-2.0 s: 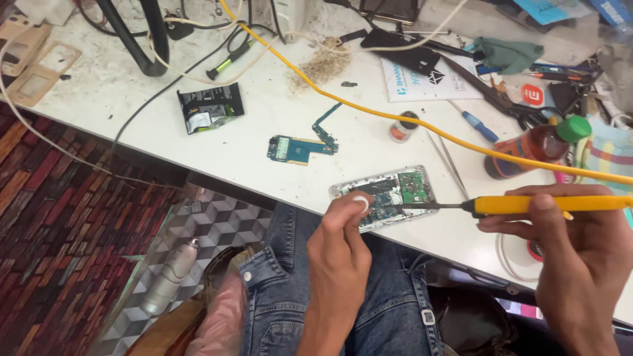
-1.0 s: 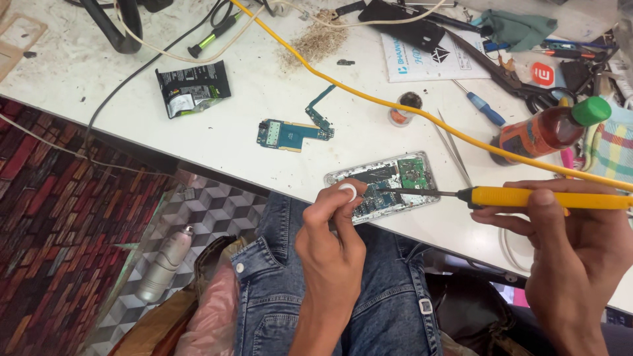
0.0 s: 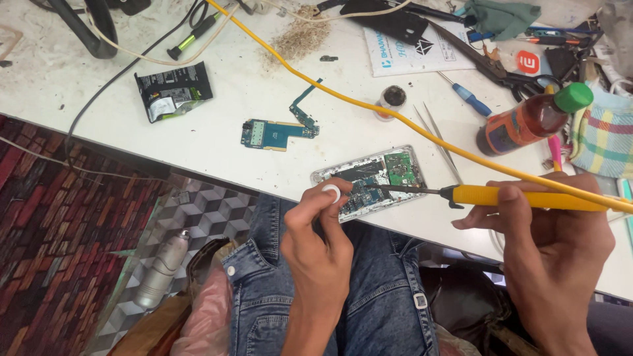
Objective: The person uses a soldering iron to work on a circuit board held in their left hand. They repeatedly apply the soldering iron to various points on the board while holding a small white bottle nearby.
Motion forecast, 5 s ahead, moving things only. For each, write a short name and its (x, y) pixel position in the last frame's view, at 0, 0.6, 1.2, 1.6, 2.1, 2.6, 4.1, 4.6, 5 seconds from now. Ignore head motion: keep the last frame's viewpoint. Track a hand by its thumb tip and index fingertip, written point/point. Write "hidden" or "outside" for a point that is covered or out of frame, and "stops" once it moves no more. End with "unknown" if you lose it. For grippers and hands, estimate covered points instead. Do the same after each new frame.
yellow soldering iron: (489, 196) (478, 193) (480, 194) (480, 194) (474, 196) (487, 197) (480, 199) stops
small purple screwdriver with white cap: (335, 194) (330, 194) (331, 196) (332, 197) (324, 196) (320, 196) stops
left hand: (336, 200)/(325, 194) (331, 201)/(320, 194) (333, 201)/(322, 197) (333, 202)/(322, 198) (329, 200)/(314, 200) (328, 200)/(310, 201) (328, 199)/(310, 200) stops
right hand: (512, 192)/(525, 182) (493, 189)/(506, 189) (495, 188)/(510, 187) (497, 189)/(510, 188) (496, 195)/(502, 184) (519, 187)/(521, 185) stops

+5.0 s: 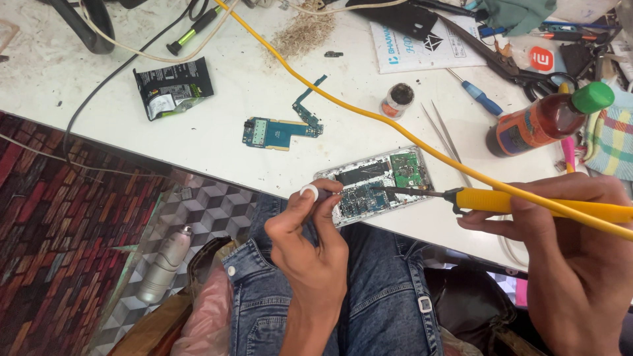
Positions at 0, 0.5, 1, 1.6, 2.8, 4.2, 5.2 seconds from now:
yellow soldering iron: (493, 202) (492, 202) (487, 202) (483, 202) (484, 199) (553, 103) (551, 85)
small purple screwdriver with white cap: (319, 194) (324, 195) (329, 198) (307, 204) (336, 199) (335, 196) (332, 194)
left hand: (328, 199)/(310, 198) (331, 200)/(313, 201) (334, 202)/(316, 204) (319, 205)/(292, 216) (341, 201)/(324, 205) (340, 197)/(326, 200) (341, 198)/(325, 200)
right hand: (532, 195)/(533, 187) (532, 193)/(536, 190) (518, 194)/(532, 191) (505, 204)/(521, 192) (516, 196)/(519, 187) (594, 86)/(574, 80) (594, 61)/(580, 54)

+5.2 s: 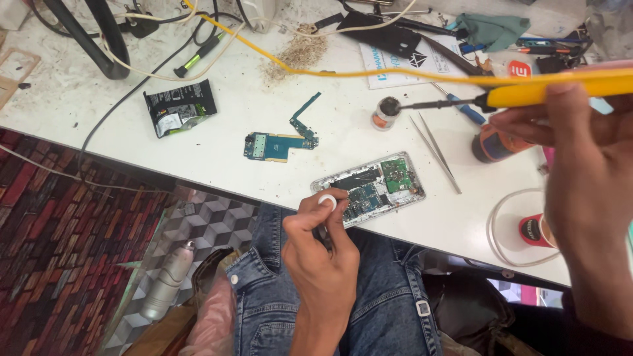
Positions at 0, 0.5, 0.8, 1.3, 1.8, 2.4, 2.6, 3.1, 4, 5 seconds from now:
yellow soldering iron: (526, 95) (504, 156) (489, 161) (484, 162) (481, 165) (457, 188) (452, 193) (448, 200) (451, 195) (452, 193)
small purple screwdriver with white cap: (330, 203) (326, 199) (324, 200) (323, 199) (320, 200) (320, 201) (319, 201) (317, 200) (323, 201) (325, 203)
left hand: (339, 207)/(324, 208) (334, 205)/(319, 208) (333, 205)/(315, 207) (333, 206)/(316, 206) (332, 205)/(311, 208) (331, 203)/(311, 207) (329, 204)/(309, 208) (329, 205)/(309, 209) (332, 208)/(315, 210) (334, 205)/(317, 210)
right hand: (561, 72)/(550, 66) (541, 128)/(528, 125) (519, 138)/(508, 128) (515, 141)/(507, 131) (508, 142)/(500, 136) (478, 179)/(492, 183) (466, 182)/(487, 184) (455, 192)/(480, 189) (465, 189)/(486, 187) (462, 188)/(467, 184)

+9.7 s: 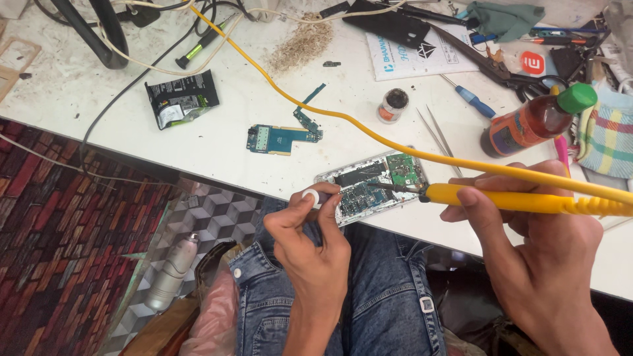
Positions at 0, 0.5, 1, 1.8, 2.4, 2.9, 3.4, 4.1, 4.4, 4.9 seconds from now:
yellow soldering iron: (458, 196) (458, 196) (458, 195) (458, 194) (458, 197) (461, 194) (504, 171) (467, 98) (484, 100) (497, 168)
left hand: (333, 199)/(308, 208) (333, 200)/(308, 205) (333, 199)/(308, 206) (332, 199)/(307, 208) (333, 200)/(308, 207) (333, 202)/(310, 207) (334, 201)/(313, 204) (336, 198)/(312, 201) (337, 200)/(317, 199) (340, 199)/(320, 200)
right hand: (468, 192)/(480, 184) (467, 194)/(477, 186) (470, 193)/(476, 184) (468, 193)/(474, 181) (465, 193)/(487, 187) (472, 190)/(493, 184) (540, 167)/(547, 149) (475, 89)/(487, 88) (496, 95)/(510, 85) (535, 142)/(526, 138)

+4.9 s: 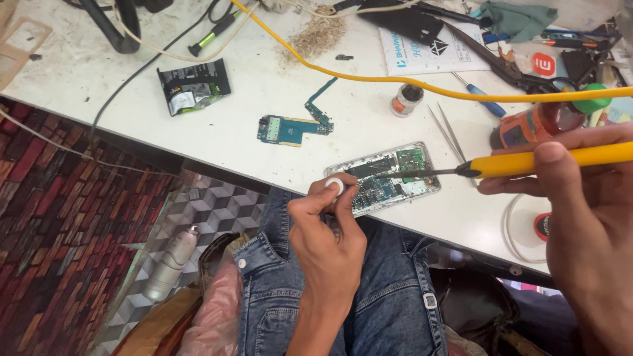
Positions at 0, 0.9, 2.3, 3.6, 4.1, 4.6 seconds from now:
yellow soldering iron: (510, 164) (492, 172) (478, 226) stops
right hand: (551, 138)/(542, 135) (518, 149)/(527, 145) (480, 228)/(467, 204) (482, 231)/(466, 210) stops

